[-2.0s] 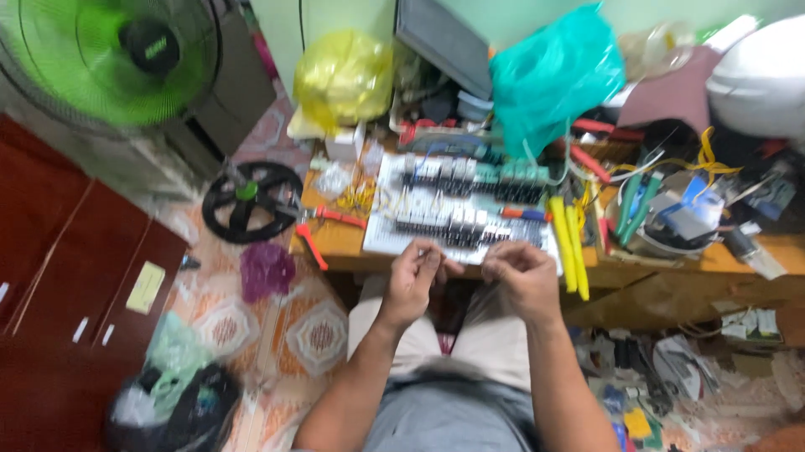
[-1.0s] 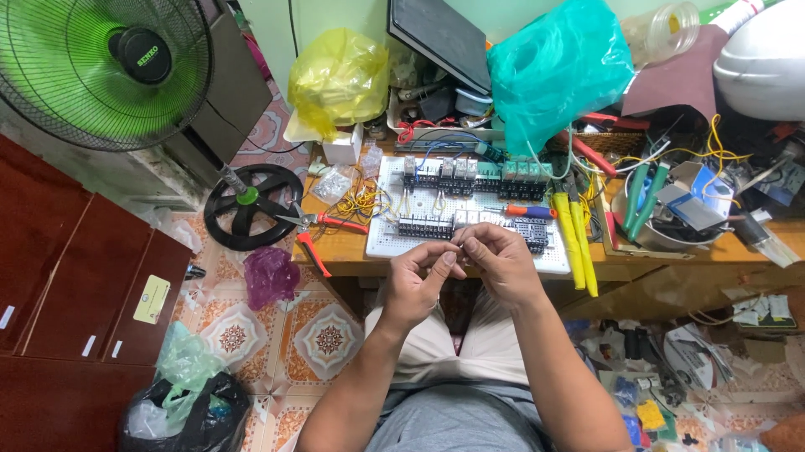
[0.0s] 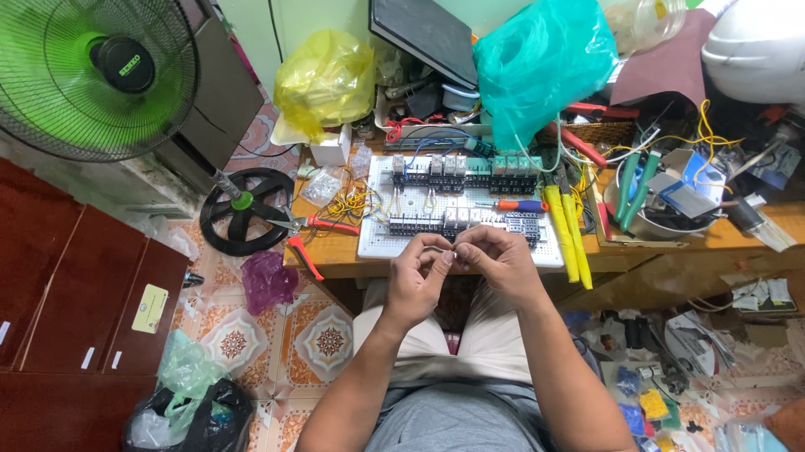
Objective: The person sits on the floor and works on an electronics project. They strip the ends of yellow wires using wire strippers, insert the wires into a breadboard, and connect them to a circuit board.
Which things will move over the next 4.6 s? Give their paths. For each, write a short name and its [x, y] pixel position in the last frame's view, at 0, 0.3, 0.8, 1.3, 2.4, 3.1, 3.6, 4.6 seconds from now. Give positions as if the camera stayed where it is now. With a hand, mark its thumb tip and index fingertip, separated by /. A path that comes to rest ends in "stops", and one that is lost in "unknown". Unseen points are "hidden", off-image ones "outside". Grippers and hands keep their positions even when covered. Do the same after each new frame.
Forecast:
yellow-handled crimping pliers: [562, 217] [562, 217] [562, 217] [562, 217] [642, 277] [525, 251] stops
short yellow wire with white sleeves: [439, 250] [444, 254] [413, 261] [383, 270] [434, 265] [443, 275] stops
left hand: [450, 251]/[453, 245] [454, 260]/[459, 245] [420, 268]/[423, 253] [380, 248]/[379, 236] [437, 243]/[439, 231] [449, 255]/[457, 243] [443, 255]/[454, 242] [450, 262]/[457, 252]
right hand: [458, 246]/[456, 246] [454, 252]/[454, 251] [455, 248]/[455, 241] [566, 242]/[581, 234] [599, 299]/[593, 314] [560, 288]/[524, 238] [560, 275]/[523, 238] [566, 273]/[531, 237]

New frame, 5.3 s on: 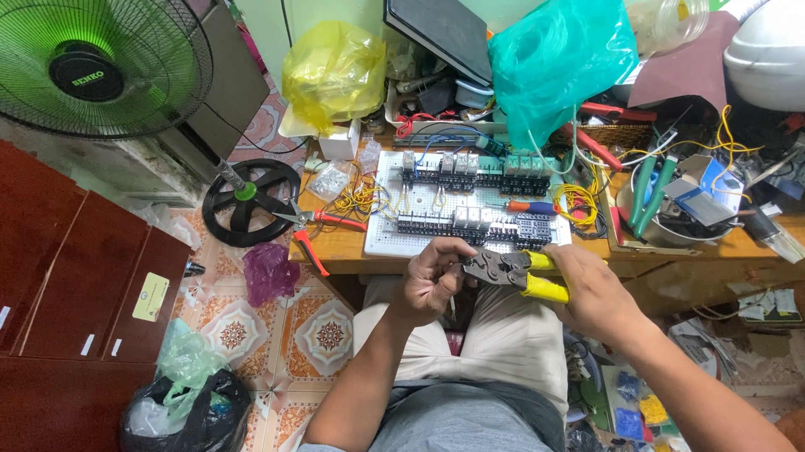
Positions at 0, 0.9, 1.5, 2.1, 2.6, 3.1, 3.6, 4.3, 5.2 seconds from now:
yellow-handled crimping pliers: [530, 272] [500, 279] [499, 295] [574, 265] [580, 214] [578, 223] stops
short yellow wire with white sleeves: [452, 284] [440, 280] [441, 283] [427, 280] [428, 260] [434, 252] [433, 258] [452, 259] [450, 257]
left hand: [460, 267]/[472, 254] [445, 261]/[454, 247] [448, 265]/[459, 250] [432, 259]/[435, 255] [427, 253]/[427, 231] [438, 256]/[432, 234] [434, 257]/[436, 252] [452, 254]/[457, 254] [455, 253]/[455, 252]
right hand: [550, 295]/[542, 256] [520, 303]/[521, 280] [509, 316]/[504, 298] [561, 307]/[560, 297] [572, 249]/[597, 220] [467, 421]/[447, 348] [491, 383]/[495, 390] [460, 257]/[460, 259] [463, 248]/[461, 262]

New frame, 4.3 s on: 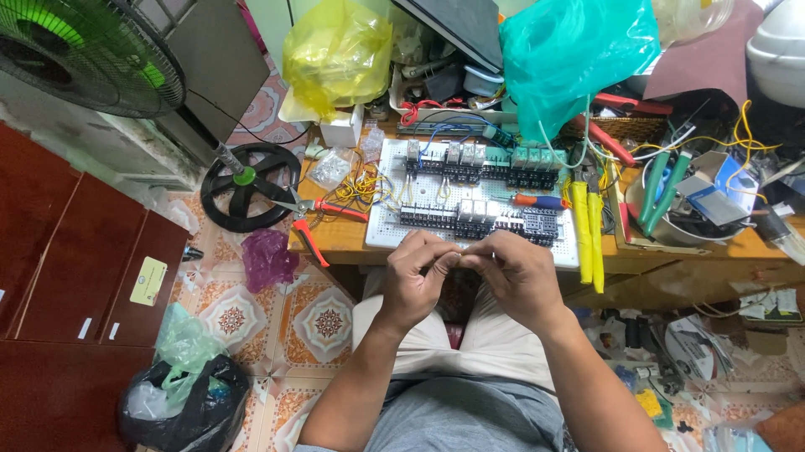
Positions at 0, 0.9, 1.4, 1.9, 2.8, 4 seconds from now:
orange and blue screwdriver: [536, 201] [536, 201] [536, 201] [536, 201] [528, 197] [493, 144]
short yellow wire with white sleeves: [457, 254] [455, 252] [456, 252] [458, 253] [403, 185] [408, 175]
left hand: [457, 249]/[462, 250] [460, 248]/[461, 248] [459, 249]/[460, 245] [462, 251]/[465, 249] [402, 176]/[398, 171] [408, 179]/[405, 175]
right hand: [465, 252]/[465, 254] [469, 242]/[465, 256] [470, 244]/[468, 256] [471, 245]/[469, 262] [527, 181]/[533, 169] [497, 150]/[498, 137]

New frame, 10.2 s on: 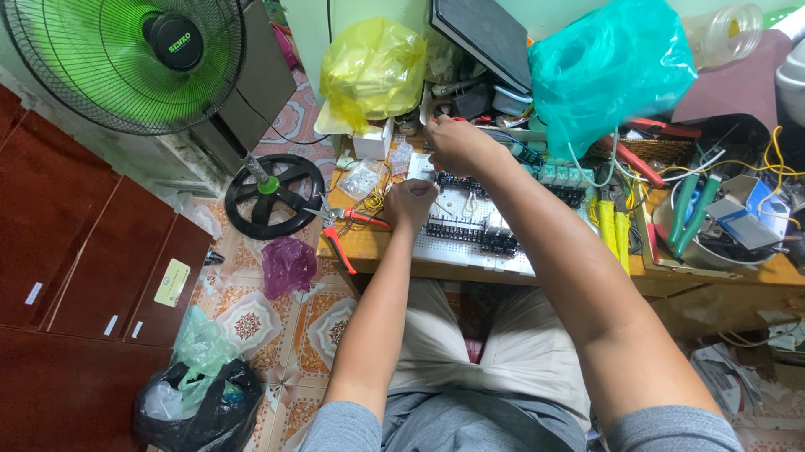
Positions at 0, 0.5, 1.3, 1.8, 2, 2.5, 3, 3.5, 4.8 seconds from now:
short yellow wire with white sleeves: [435, 183] [436, 183] [436, 187] [438, 202] [437, 202] [435, 196] stops
left hand: [437, 190]/[431, 187] [438, 191]/[433, 188] [438, 191]/[432, 189] [430, 204]/[439, 201] [435, 203]/[440, 200] [439, 199]/[438, 202] stops
right hand: [432, 166]/[438, 146] [433, 162]/[435, 142] [435, 162]/[439, 140] [431, 160]/[433, 139] [430, 160]/[430, 139] [429, 160]/[427, 139] [428, 151]/[429, 140] [429, 142]/[431, 136] [436, 157]/[431, 139]

